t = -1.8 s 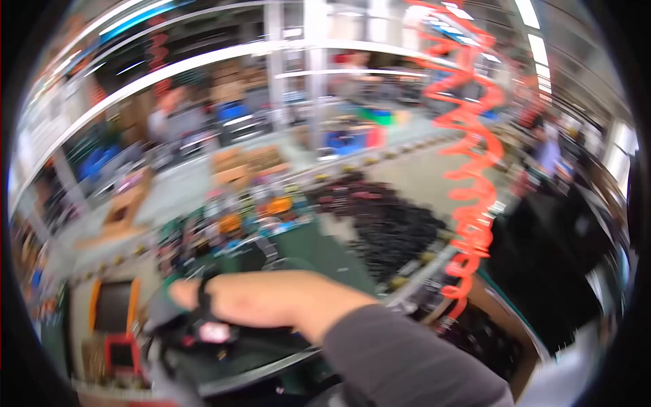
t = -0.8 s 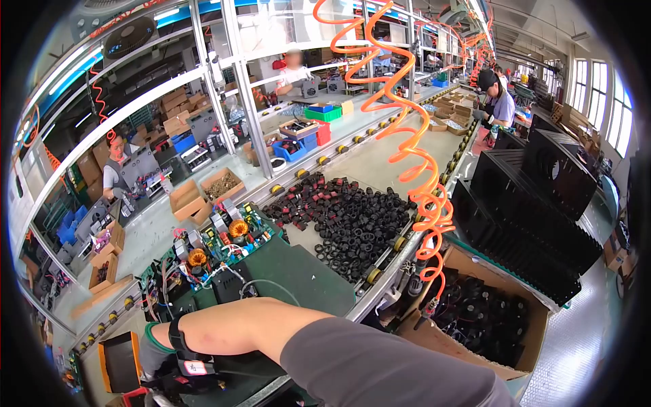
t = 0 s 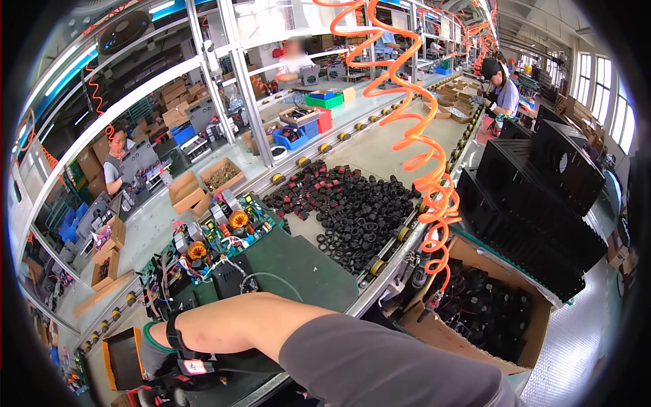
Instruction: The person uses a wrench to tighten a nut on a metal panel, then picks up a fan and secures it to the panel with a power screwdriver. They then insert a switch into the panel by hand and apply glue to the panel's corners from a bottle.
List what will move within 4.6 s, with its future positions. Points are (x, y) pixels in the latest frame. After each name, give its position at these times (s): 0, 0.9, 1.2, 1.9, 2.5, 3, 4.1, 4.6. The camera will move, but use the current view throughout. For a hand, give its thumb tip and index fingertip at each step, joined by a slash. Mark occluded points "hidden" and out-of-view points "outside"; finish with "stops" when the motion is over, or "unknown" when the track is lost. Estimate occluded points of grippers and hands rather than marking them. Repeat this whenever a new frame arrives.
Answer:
black metal panel with fan and red switch: (234, 279) (234, 279) (234, 279) (234, 279) (241, 325) (242, 323) (250, 310) (250, 310)
black metal panel with fan and red switch: (179, 383) (193, 374) (185, 357) stops
black plastic cable gland: hidden hidden hidden (234, 370) (213, 358) (213, 356) (213, 359) (213, 362)
left hand: (173, 391)/(158, 386) (170, 386)/(156, 385) outside/(157, 400) (247, 375)/(227, 363) (208, 354)/(205, 352) (226, 352)/(205, 349) (222, 362)/(203, 354) (220, 364)/(204, 357)
right hand: (158, 376)/(157, 370) (160, 374)/(156, 372) outside (254, 337)/(234, 303) (256, 324)/(239, 310) (321, 254)/(314, 250) (324, 222)/(319, 222) (316, 237)/(317, 235)

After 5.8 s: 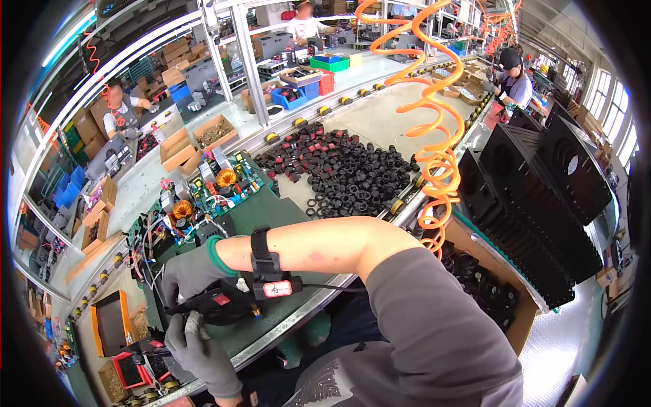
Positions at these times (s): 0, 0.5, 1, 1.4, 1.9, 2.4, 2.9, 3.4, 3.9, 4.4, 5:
black metal panel with fan and red switch: (217, 299) (211, 301) (214, 304) (215, 297) (213, 300) (224, 289) (228, 288) (230, 286) (219, 298) (249, 283) (249, 276)
black metal panel with fan and red switch: (155, 331) (155, 331) (155, 331) (155, 331) (155, 331) (155, 331) (155, 331) (155, 331) (174, 318) (208, 314) (192, 311)
black plastic cable gland: (185, 316) (184, 317) (184, 323) (185, 321) (185, 325) (197, 312) (209, 310) (222, 307) (236, 303) stops
left hand: (198, 325)/(191, 315) (196, 322)/(182, 313) (200, 325)/(182, 317) (200, 323)/(180, 314) (205, 326)/(181, 320) (208, 318)/(186, 311) (210, 327)/(195, 313) (207, 325)/(196, 313) (169, 339)/(144, 316) (202, 314)/(187, 299) (265, 356)/(260, 339)
right hand: (186, 305)/(174, 307) (183, 308)/(180, 304) (176, 304)/(192, 298) (177, 309)/(186, 304) (179, 308)/(187, 303) (194, 293)/(183, 298) (187, 301)/(189, 299) (188, 297)/(187, 295) (193, 295)/(194, 280) (252, 283)/(241, 264) (439, 220)/(445, 211)

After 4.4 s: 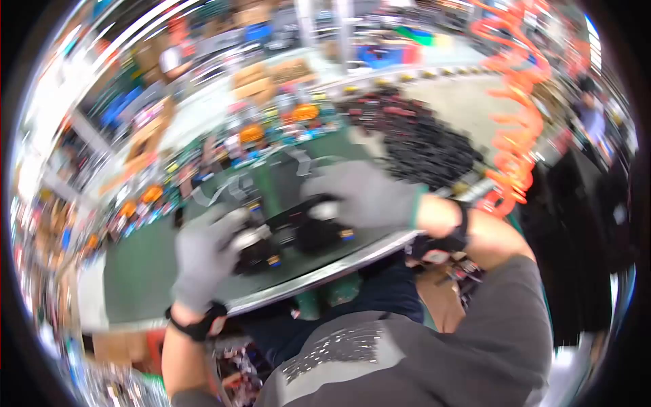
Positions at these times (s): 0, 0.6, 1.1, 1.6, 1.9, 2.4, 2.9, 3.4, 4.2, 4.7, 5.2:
black metal panel with fan and red switch: (251, 242) (236, 236) stops
white glue bottle: hidden hidden (517, 212) (416, 174) (301, 155) (278, 176) (287, 180) (218, 189) (194, 220) (208, 205) (519, 80)
left hand: (253, 237)/(240, 218) (302, 299)/(302, 280) (289, 290)/(284, 282) (277, 290)/(271, 282) (251, 288)/(243, 284) (258, 309)/(245, 304) (265, 309)/(253, 303) (254, 304)/(242, 301) (258, 303)/(248, 300) (245, 289)/(244, 281) (197, 287)/(183, 288)
right hand: (320, 216)/(313, 194) (495, 216)/(503, 210) (505, 211)/(506, 209) (407, 205)/(415, 167) (307, 153)/(299, 147) (285, 176)/(273, 174) (293, 182)/(285, 174) (225, 188)/(216, 179) (209, 216)/(189, 213) (219, 205)/(206, 199) (520, 95)/(505, 74)

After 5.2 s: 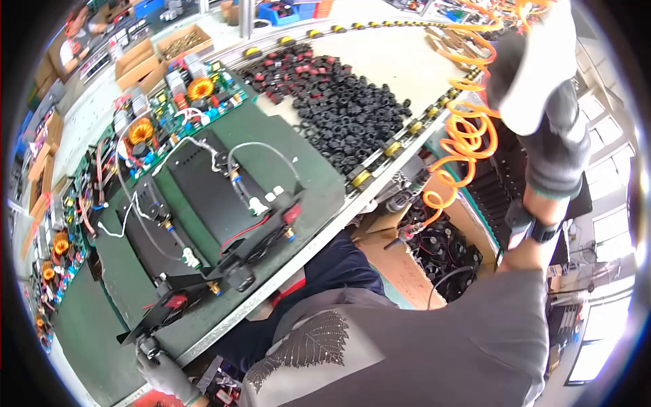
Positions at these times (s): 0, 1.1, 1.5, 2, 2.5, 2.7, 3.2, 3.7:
black metal panel with fan and red switch: (242, 214) (242, 214) (268, 220) (375, 125) (387, 68) hidden hidden hidden
black metal panel with fan and red switch: (173, 275) (180, 264) (203, 249) (308, 157) hidden hidden hidden hidden
black plastic cable gland: (240, 278) (240, 278) (305, 223) hidden hidden hidden hidden hidden
green pallet with circuit boards: (203, 209) (141, 313) (136, 351) (293, 146) (368, 88) (390, 78) hidden hidden
silver wrench: (127, 338) (127, 338) (127, 338) (127, 338) (127, 338) (127, 338) (122, 354) (92, 356)
left hand: (149, 343)/(137, 348) (143, 345)/(148, 349) (162, 340)/(165, 341) (157, 347)/(144, 350) (152, 352)/(142, 345) (154, 353)/(139, 347) (147, 374)/(143, 363) (121, 370)/(109, 369)
right hand: (552, 100)/(508, 53) (411, 275)/(410, 268) (181, 344)/(163, 341) (219, 261)/(219, 255) (338, 116)/(351, 113) (198, 183)/(195, 174) (113, 293)/(115, 284) (98, 297)/(105, 291)

